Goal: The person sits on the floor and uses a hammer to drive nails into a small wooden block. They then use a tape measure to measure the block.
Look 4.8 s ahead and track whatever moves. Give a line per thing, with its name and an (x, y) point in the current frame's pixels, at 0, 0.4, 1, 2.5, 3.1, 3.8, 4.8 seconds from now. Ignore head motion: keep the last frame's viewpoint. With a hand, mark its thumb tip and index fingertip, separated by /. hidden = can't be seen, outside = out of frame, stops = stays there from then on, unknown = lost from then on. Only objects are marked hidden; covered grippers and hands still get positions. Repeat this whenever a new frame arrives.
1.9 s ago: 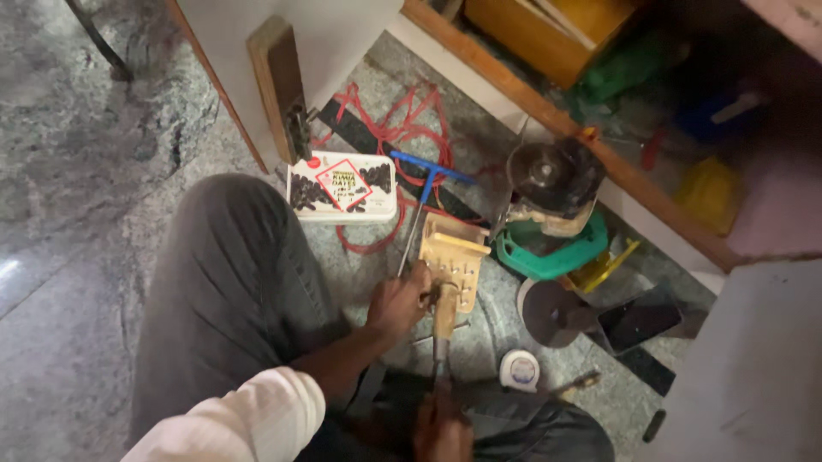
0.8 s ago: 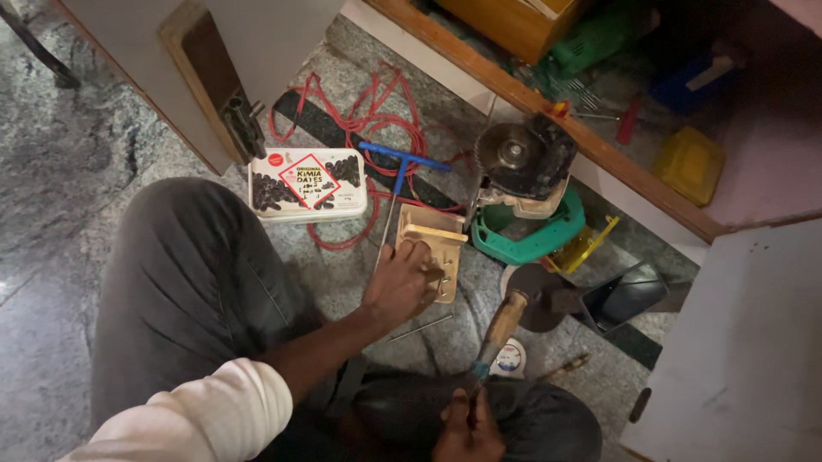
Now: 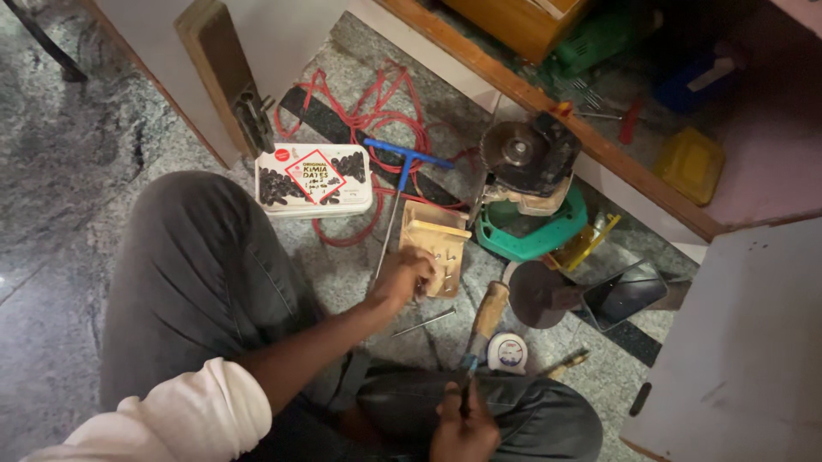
wooden-handled chisel: (479, 339) (459, 343) (456, 341) (460, 321) (474, 335) stops
small bent metal nail: hidden hidden hidden hidden (386, 299) (391, 267) (397, 277)
left hand: (433, 269)/(436, 267) (440, 295)/(437, 288) (441, 296)/(443, 295) (430, 302)/(438, 295) (388, 277)/(393, 278) (391, 274)/(394, 262) (396, 279)/(401, 270)
right hand: (453, 388)/(464, 376) (439, 392)/(458, 377) (437, 393)/(453, 379) (443, 371)/(458, 356) (462, 374)/(457, 369) stops

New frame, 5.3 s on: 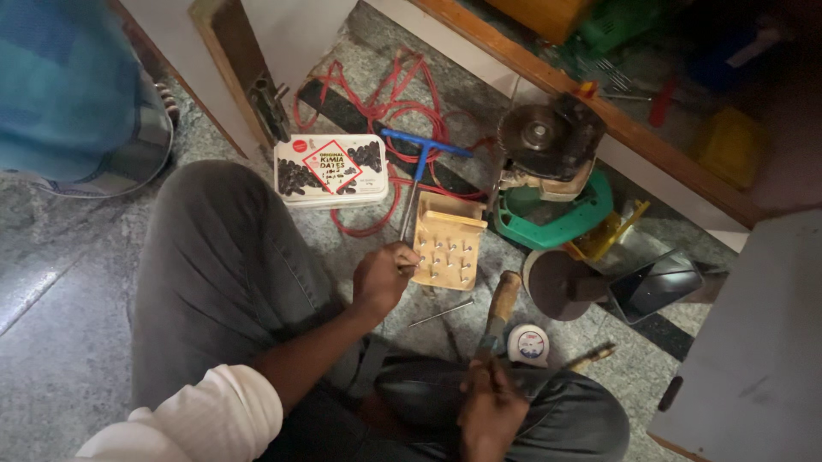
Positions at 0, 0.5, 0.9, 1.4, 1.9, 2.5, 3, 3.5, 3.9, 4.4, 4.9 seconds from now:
wooden-handled chisel: (495, 327) (496, 327) (472, 323) (485, 324) (487, 326) (485, 326) (475, 322) (464, 321) (449, 320) (440, 312) (430, 316)
right hand: (477, 366)/(472, 356) (479, 365)/(474, 354) (458, 382)/(469, 363) (462, 378)/(472, 362) (466, 373)/(474, 358) (463, 373)/(473, 357) (456, 377)/(467, 360) (449, 371)/(463, 352) (439, 373)/(450, 353) (433, 374)/(445, 351) (428, 373)/(436, 354)

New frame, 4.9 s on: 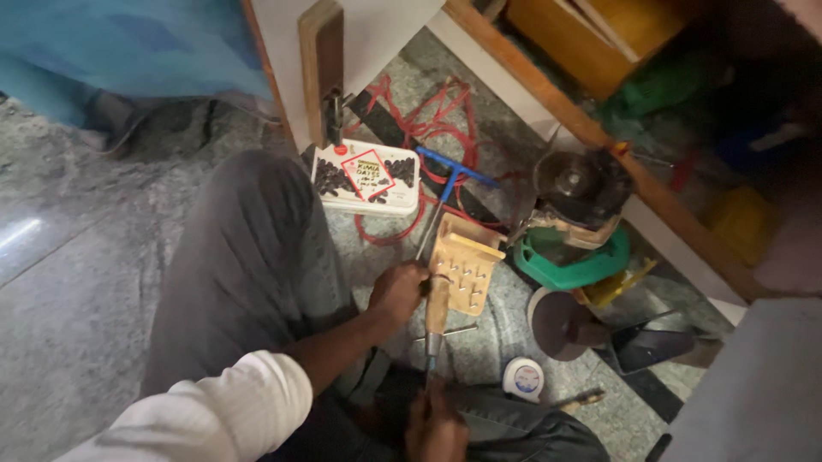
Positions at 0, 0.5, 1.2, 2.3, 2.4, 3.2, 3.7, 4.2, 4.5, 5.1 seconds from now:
wooden-handled chisel: (434, 339) (434, 339) (454, 344) (480, 342) (483, 342) (502, 356) (517, 371) (516, 371) (514, 372) (472, 357)
small bent metal nail: (430, 281) (431, 279) (429, 290) (438, 289) (439, 289) (456, 287) (438, 253) (460, 293) stops
left hand: (424, 286)/(429, 285) (424, 289)/(426, 287) (425, 293)/(427, 292) (439, 294)/(431, 274) (443, 293)/(431, 273) (448, 296)/(453, 289) (438, 261)/(447, 247) (460, 304)/(462, 297) (454, 305)/(460, 297) (458, 296)/(467, 290)
right hand: (423, 396)/(433, 378) (420, 394)/(433, 372) (434, 395)/(452, 381) (449, 389)/(470, 378) (449, 389)/(471, 381) (467, 398)/(477, 387) (488, 410)/(477, 400) (487, 407)/(481, 392) (483, 405)/(468, 404) (447, 407)/(461, 390)

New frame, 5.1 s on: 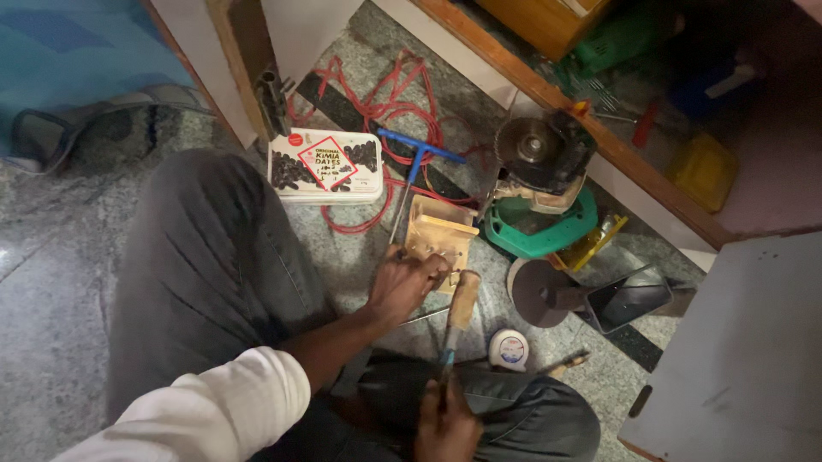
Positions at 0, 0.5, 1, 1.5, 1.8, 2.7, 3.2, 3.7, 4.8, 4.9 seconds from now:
wooden-handled chisel: (453, 335) (445, 335) (451, 328) (437, 330) (435, 333) (483, 341) (486, 328) (483, 324) (476, 333) (475, 337)
left hand: (433, 277)/(441, 270) (428, 274)/(445, 256) (427, 278)/(441, 253) (432, 280)/(438, 261) (433, 280)/(439, 259) (414, 289)/(423, 260) (429, 183)/(431, 183) (475, 185)/(475, 179) (462, 196)/(467, 187) (465, 199)/(471, 185)
right hand: (433, 388)/(446, 370) (428, 381)/(444, 358) (431, 379)/(446, 369) (420, 381)/(429, 361) (420, 382)/(429, 364) (454, 361)/(461, 355) (447, 333)/(452, 327) (456, 334)/(460, 329) (461, 366)/(465, 357) (459, 368)/(463, 358)

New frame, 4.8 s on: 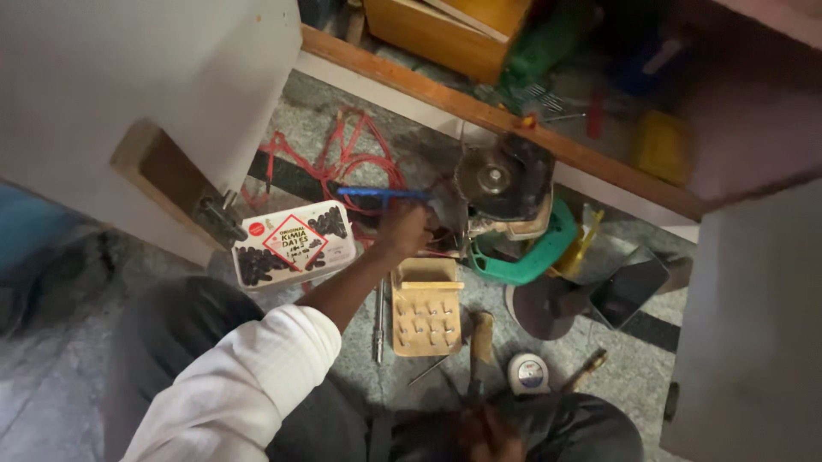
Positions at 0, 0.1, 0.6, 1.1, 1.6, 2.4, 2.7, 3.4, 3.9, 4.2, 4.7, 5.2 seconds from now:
wooden-handled chisel: (479, 368) (480, 373) (478, 369) (480, 371) (475, 390) (470, 389) (472, 389) (474, 389) (473, 387) (472, 387) (472, 388) (477, 391)
small bent metal nail: hidden hidden hidden (419, 200) (399, 338) (399, 349) (405, 347) (396, 354) (421, 347) stops
left hand: (431, 238)/(433, 227) (434, 241)/(436, 225) (442, 233)/(445, 225) (429, 206)/(426, 196) (404, 344)/(407, 334) (410, 362)/(395, 338) (408, 351)/(396, 337) (399, 362)/(387, 356) (413, 350)/(425, 348) (415, 353)/(424, 349) (416, 354)/(422, 349) (406, 354)/(424, 327)
right hand: (473, 408)/(475, 397) (471, 410)/(473, 398) (471, 416)/(472, 405) (475, 417)/(470, 407) (467, 426)/(459, 414) (462, 424)/(452, 424) (465, 427)/(458, 418) (466, 426)/(456, 421) (463, 424)/(452, 422) (464, 425)/(456, 421) (465, 425)/(454, 422) (462, 445)/(465, 429)

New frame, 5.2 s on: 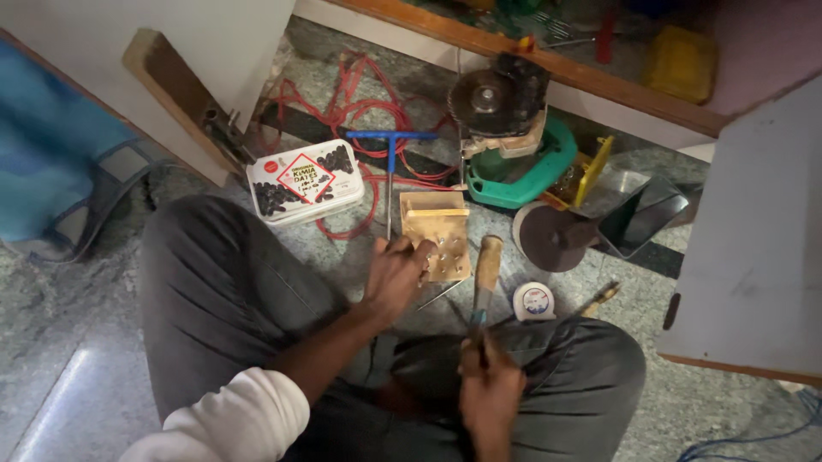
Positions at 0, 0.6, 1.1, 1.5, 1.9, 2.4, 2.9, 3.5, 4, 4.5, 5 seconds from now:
wooden-handled chisel: (483, 298) (444, 321) (456, 310) (449, 314) (458, 311) (506, 317) (514, 312) (511, 312) (511, 314) (508, 315) (502, 328)
left hand: (417, 273)/(432, 247) (421, 272)/(424, 219) (418, 267)/(415, 212) (421, 270)/(411, 213) (417, 269)/(413, 211) (416, 277)/(424, 224) (442, 331)/(440, 327) (440, 271)/(448, 262) (431, 270)/(439, 262) (436, 273)/(440, 264) (439, 271)/(448, 252)
right hand: (468, 344)/(473, 333) (444, 377)/(449, 358) (448, 370)/(454, 352) (452, 369)/(453, 361) (451, 374)/(451, 363) (506, 366)/(501, 363) (503, 362)/(499, 358) (499, 362)/(495, 357) (498, 360)/(492, 351) (496, 360)/(489, 351) (521, 376)/(505, 363)

